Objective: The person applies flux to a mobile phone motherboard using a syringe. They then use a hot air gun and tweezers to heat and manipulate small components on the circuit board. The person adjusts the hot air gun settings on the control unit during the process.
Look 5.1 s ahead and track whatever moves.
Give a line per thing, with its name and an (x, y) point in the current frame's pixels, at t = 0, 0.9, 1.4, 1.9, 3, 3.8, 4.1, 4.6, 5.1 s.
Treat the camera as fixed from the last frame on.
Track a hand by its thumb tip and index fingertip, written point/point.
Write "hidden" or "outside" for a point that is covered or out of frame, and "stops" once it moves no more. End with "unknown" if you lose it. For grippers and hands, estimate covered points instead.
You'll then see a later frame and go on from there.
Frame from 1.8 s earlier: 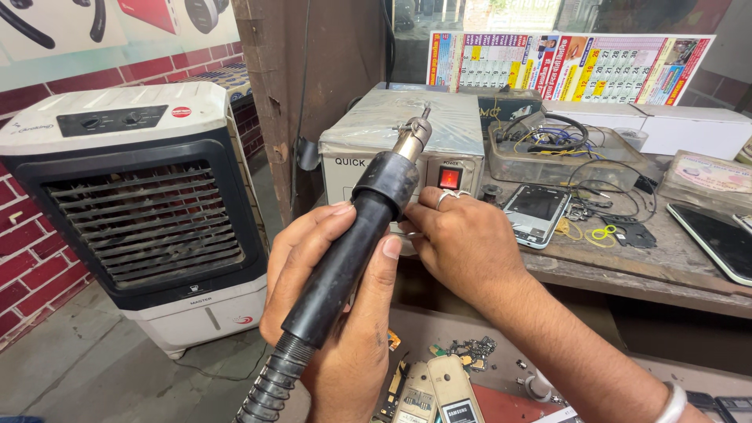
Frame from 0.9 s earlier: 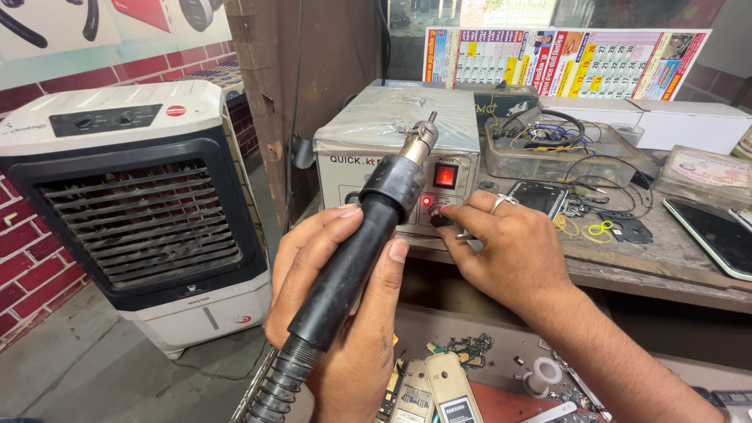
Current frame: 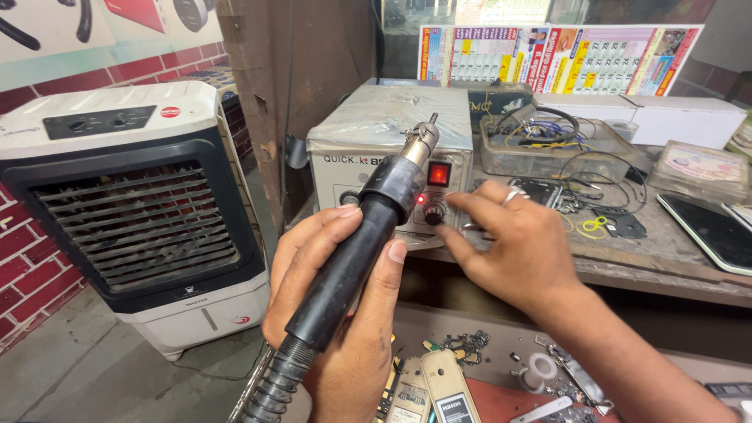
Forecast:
black hot air gun handpiece: (355, 253) (445, 340) (461, 345) (512, 364) (594, 396) (609, 410) (613, 413) (621, 421) outside
metal tweezers: (493, 239) (659, 278) (644, 317) (693, 370) outside outside outside outside outside
left hand: (398, 246)/(362, 219) (494, 353)/(447, 303) (522, 374)/(471, 303) (573, 400)/(527, 331) outside/(607, 388) outside/(617, 395) outside/(620, 402) outside/(624, 404) outside
right hand: (447, 226)/(453, 198) (720, 263)/(658, 265) (627, 324)/(621, 297) (669, 380)/(671, 354) outside outside outside outside outside

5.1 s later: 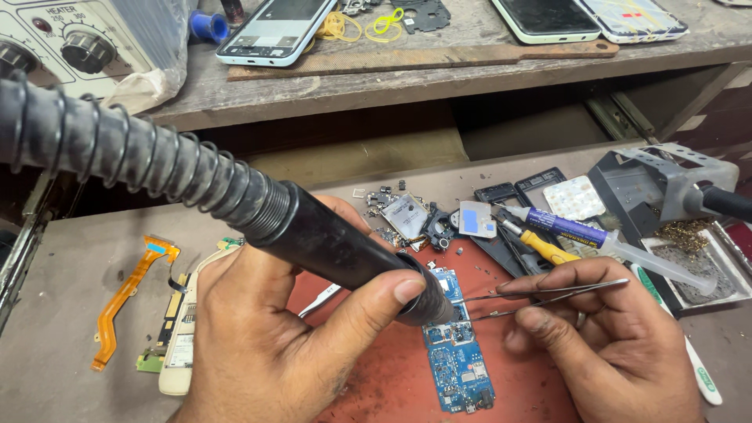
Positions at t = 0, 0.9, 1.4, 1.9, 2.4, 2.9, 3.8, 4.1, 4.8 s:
metal tweezers: (548, 295) (569, 331) (555, 307) (524, 283) (523, 287) (523, 291) (533, 304) stops
left hand: (407, 281)/(370, 241) (399, 285)/(358, 244) (394, 281)/(352, 240) (392, 284)/(355, 248) (390, 282)/(349, 242) stops
right hand: (533, 315)/(544, 287) (559, 340)/(572, 324) (543, 324)/(550, 294) (517, 306)/(522, 272) (517, 312)/(518, 285) (518, 316)/(517, 286) (525, 327)/(524, 297) stops

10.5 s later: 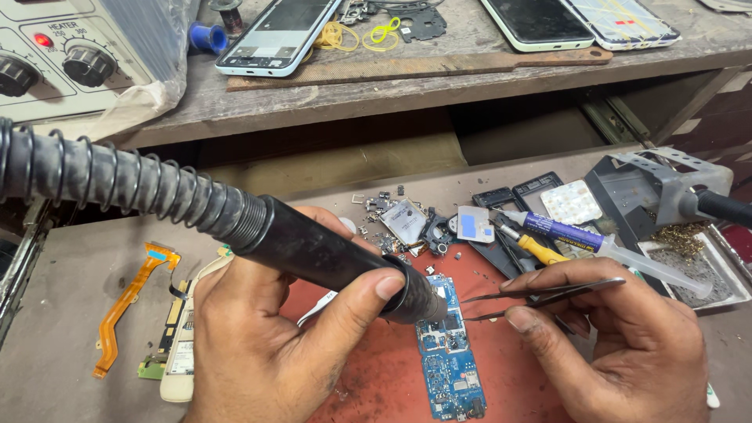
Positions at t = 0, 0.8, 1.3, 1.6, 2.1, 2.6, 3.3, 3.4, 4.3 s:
black hot air gun handpiece: (331, 261) (357, 270) (345, 263) (332, 264) (350, 267) (340, 261) (347, 267) (352, 268) (332, 264)
metal tweezers: (541, 296) (543, 295) (544, 292) (544, 291) (543, 288) (544, 288) (546, 286) (546, 286) (548, 280)
left hand: (384, 276)/(346, 236) (411, 293)/(375, 253) (396, 279)/(357, 239) (386, 280)/(345, 236) (400, 289)/(361, 246) (390, 279)/(352, 237) (396, 289)/(357, 243) (402, 289)/(363, 244) (384, 280)/(344, 238)
right hand: (522, 312)/(534, 283) (523, 310)/(536, 281) (522, 308)/(538, 279) (521, 308)/(536, 279) (529, 307)/(538, 277) (530, 306)/(541, 276) (531, 300)/(541, 276) (532, 302)/(541, 275) (532, 298)/(542, 267)

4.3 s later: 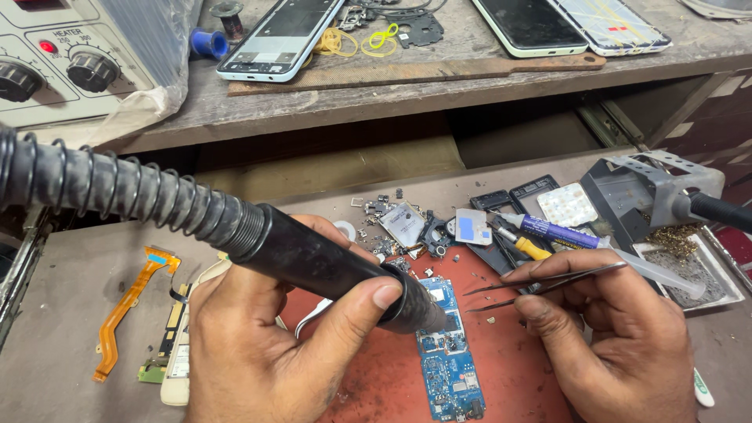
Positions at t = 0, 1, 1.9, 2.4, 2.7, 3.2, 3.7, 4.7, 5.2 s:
metal tweezers: (545, 283) (543, 284) (520, 301) stops
right hand: (529, 302)/(539, 270) (527, 303)/(538, 271) (513, 321)/(511, 296) (511, 319)/(511, 298) (510, 320)/(512, 298) (509, 318)/(511, 298) (509, 320)/(510, 297) stops

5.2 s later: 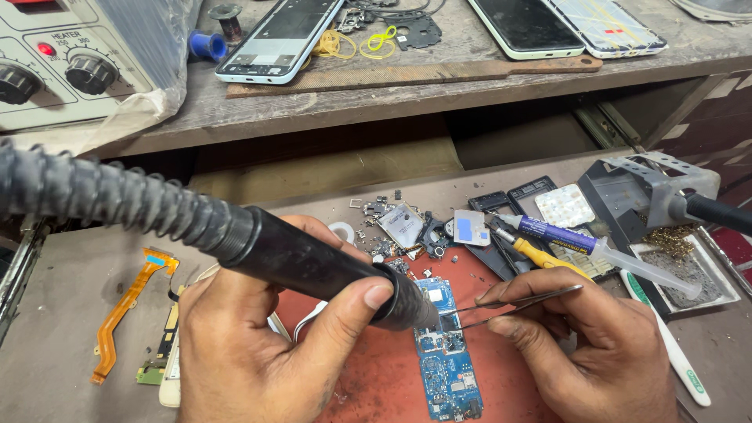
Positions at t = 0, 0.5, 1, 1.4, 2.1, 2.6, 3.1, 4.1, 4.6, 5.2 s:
black hot air gun handpiece: (322, 269) (322, 270) (330, 274) (329, 275) (334, 277) (334, 278) (341, 278) (323, 274) stops
left hand: (372, 286)/(335, 247) (375, 289)/(341, 248) (380, 293)/(343, 248) (378, 293)/(341, 249) (382, 296)/(341, 250) (382, 295)/(341, 249) (389, 295)/(352, 251) (373, 294)/(336, 251) stops

